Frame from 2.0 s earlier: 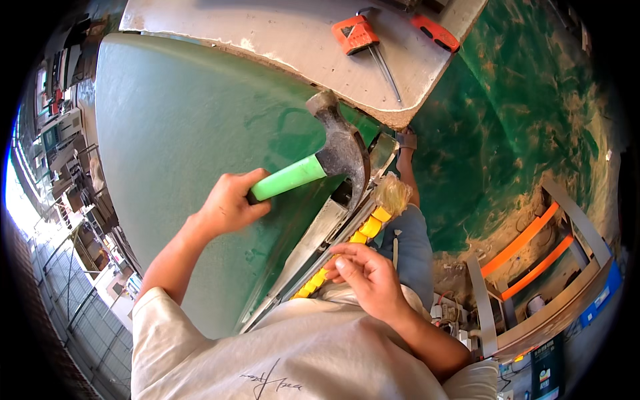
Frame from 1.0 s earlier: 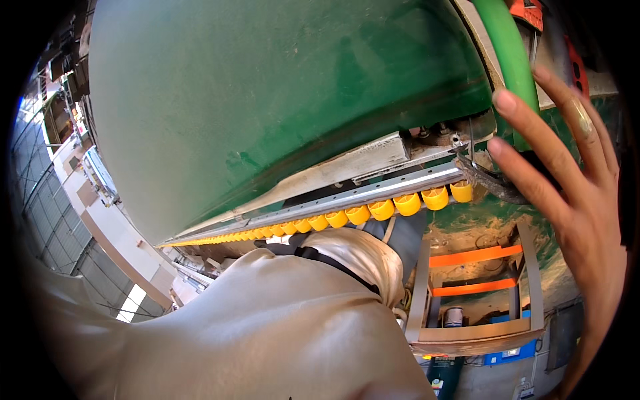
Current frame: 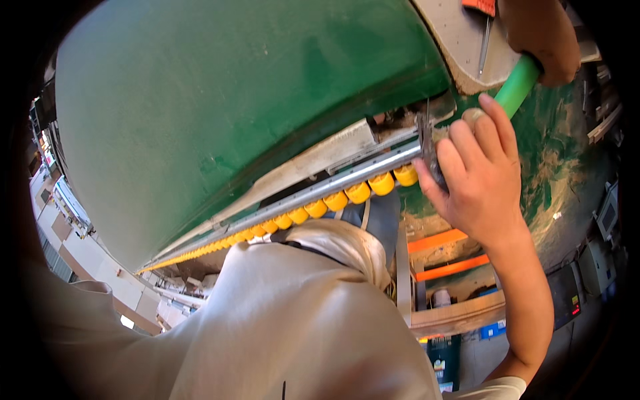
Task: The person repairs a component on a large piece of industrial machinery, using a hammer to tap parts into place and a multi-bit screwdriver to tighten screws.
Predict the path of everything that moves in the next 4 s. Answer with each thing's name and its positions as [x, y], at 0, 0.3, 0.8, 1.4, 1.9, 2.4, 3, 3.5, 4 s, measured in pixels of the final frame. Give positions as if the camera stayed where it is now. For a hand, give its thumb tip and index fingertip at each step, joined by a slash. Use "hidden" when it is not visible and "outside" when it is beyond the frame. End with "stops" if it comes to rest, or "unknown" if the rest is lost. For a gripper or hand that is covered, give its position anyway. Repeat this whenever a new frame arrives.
green-handled claw hammer: [515, 88] [511, 74] [510, 168] [479, 224] [496, 241] [493, 246] [473, 212] [541, 171] [537, 160]
long silver hex key: [428, 112] [428, 112] [423, 137] [414, 173] [444, 248] [443, 263] [363, 213] [400, 122] [429, 107]
left hand: [459, 29]/[482, 40] [494, 28]/[511, 20] [433, 127]/[418, 144] [387, 183]/[381, 199] [415, 246]/[402, 254] [414, 259]/[404, 257] [398, 196]/[407, 184] [402, 114]/[396, 110] [412, 113]/[408, 113]
right hand: [432, 163]/[447, 154] [446, 174]/[454, 161] [432, 253]/[448, 247] [411, 265]/[427, 263] [478, 293]/[470, 252] [462, 311]/[477, 252] [458, 245]/[458, 215] [534, 197]/[528, 185] [535, 192]/[529, 177]

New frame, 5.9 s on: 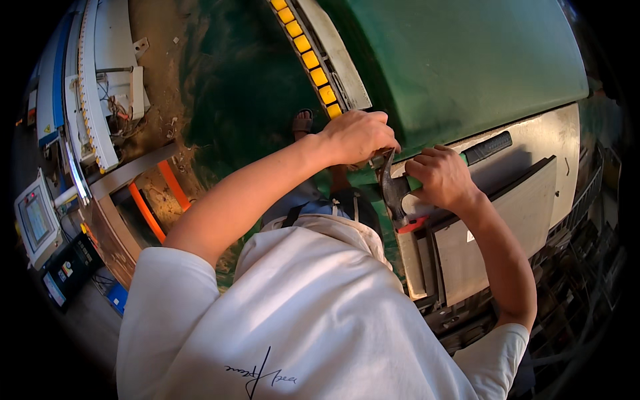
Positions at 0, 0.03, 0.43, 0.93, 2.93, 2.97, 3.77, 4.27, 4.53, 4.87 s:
green-handled claw hammer: [445, 168] [445, 167] [432, 175] [421, 192] [387, 205] [386, 205] [349, 187] [348, 182] [340, 168] [340, 149]
right hand: [415, 187]/[418, 174] [415, 186]/[418, 173] [406, 182]/[413, 171] [400, 185]/[407, 179] [361, 179]/[372, 175] [360, 178]/[371, 175] [341, 152]/[360, 157] [326, 177]/[333, 202] [321, 162]/[319, 187] [317, 142]/[307, 163]

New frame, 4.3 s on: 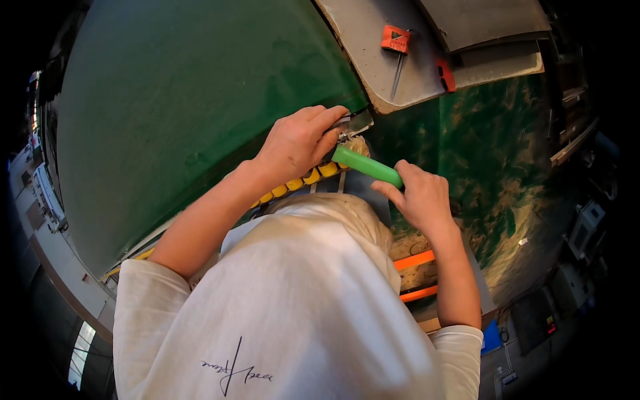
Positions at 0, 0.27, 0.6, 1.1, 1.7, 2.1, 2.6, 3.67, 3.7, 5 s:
green-handled claw hammer: [378, 170] [362, 177] [344, 177] [319, 169] [301, 156] [287, 137] [294, 180] [460, 87] [453, 81] outside
long silver hex key: hidden hidden hidden hidden hidden hidden [334, 124] [362, 179] [362, 182] [459, 175]
left hand: [336, 133]/[343, 112] [331, 133]/[344, 114] [332, 133]/[349, 116] [333, 125]/[350, 113] [340, 118]/[336, 107] [324, 112]/[320, 102] [307, 133]/[315, 104] [340, 214]/[353, 237] [342, 221]/[356, 240] [423, 218]/[437, 236]
right hand: [373, 189]/[402, 180] [358, 190]/[385, 191] [338, 193]/[360, 200] [313, 190]/[320, 192] [302, 180]/[299, 173] [271, 153]/[273, 144] [287, 200]/[296, 196] [459, 114]/[462, 118] [451, 104]/[455, 109] [479, 93]/[461, 110]

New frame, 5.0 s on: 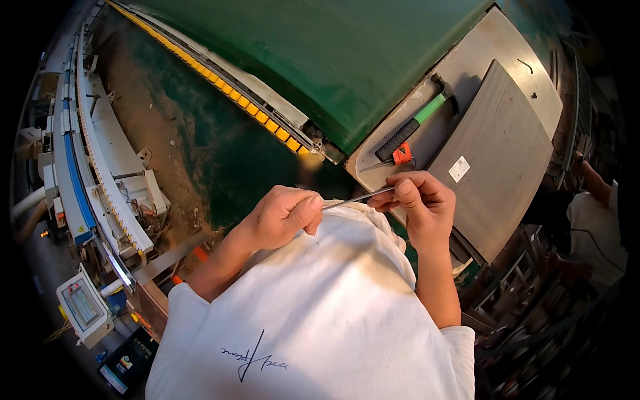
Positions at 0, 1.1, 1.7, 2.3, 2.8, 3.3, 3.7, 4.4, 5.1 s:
long silver hex key: [355, 199] [337, 206] [334, 191] [340, 189] [350, 164] [346, 155] [346, 154] [346, 157] [350, 152]
left hand: [316, 198]/[305, 223] [304, 195]/[278, 230] [292, 180]/[283, 210] [318, 185]/[318, 199] [318, 165]/[323, 170] [317, 139]/[316, 134] stops
right hand: [403, 178]/[388, 181] [387, 197]/[377, 189] [390, 189]/[381, 178] [369, 181]/[366, 164] [353, 167]/[356, 169] [351, 157]/[355, 162] [350, 155]/[356, 160] [348, 160]/[352, 162] [351, 152]/[358, 157]

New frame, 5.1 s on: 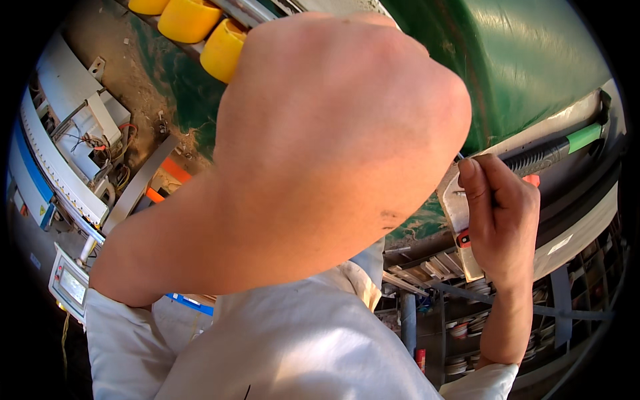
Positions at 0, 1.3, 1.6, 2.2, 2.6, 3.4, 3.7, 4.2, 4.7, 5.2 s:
long silver hex key: [461, 157] [439, 152] [423, 145] [431, 159] [450, 161] [447, 212] [497, 213] [464, 250] [479, 266] [519, 271]
orange hex key holder set: [531, 181] [531, 181] [531, 181] [531, 181] [531, 181] [531, 181] [531, 181] [531, 181] [514, 175] [483, 295]
left hand: [424, 106]/[423, 102] [420, 123]/[419, 112] [441, 129]/[429, 112] [440, 124]/[428, 102] [445, 101]/[429, 84] [436, 29]/[414, 17] [465, 13]/outside [518, 134]/[509, 110] [492, 173]/[520, 147] [491, 289]/[488, 246]
right hand: [465, 163]/[472, 177] [442, 159]/[425, 190] [425, 153]/[383, 179] [435, 186]/[425, 187] [464, 181]/[457, 186] [439, 234]/[426, 228] [487, 226]/[474, 220] [457, 264]/[458, 254] [470, 280]/[467, 273] [509, 286]/[504, 270]

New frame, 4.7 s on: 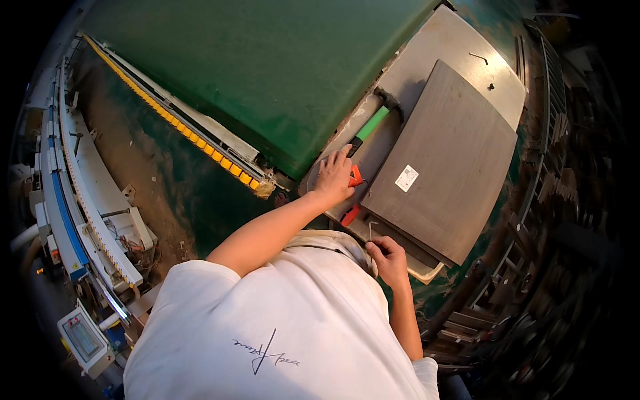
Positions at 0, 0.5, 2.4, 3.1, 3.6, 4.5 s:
long silver hex key: [371, 234] [345, 196] [249, 242] [268, 247] [285, 256] [276, 268]
orange hex key holder set: [355, 176] [295, 195] [237, 249] [248, 255] [264, 274] [259, 278]
left hand: [350, 186]/[349, 162] [313, 201]/[304, 189] [256, 250]/[239, 237] [269, 265]/[256, 246] [267, 291]/[274, 278] [265, 284]/[262, 273]
right hand: [369, 245]/[370, 245] [341, 204]/[340, 203] [237, 254]/[240, 248] [255, 266]/[257, 252] [292, 259]/[298, 252] [282, 262]/[291, 268]

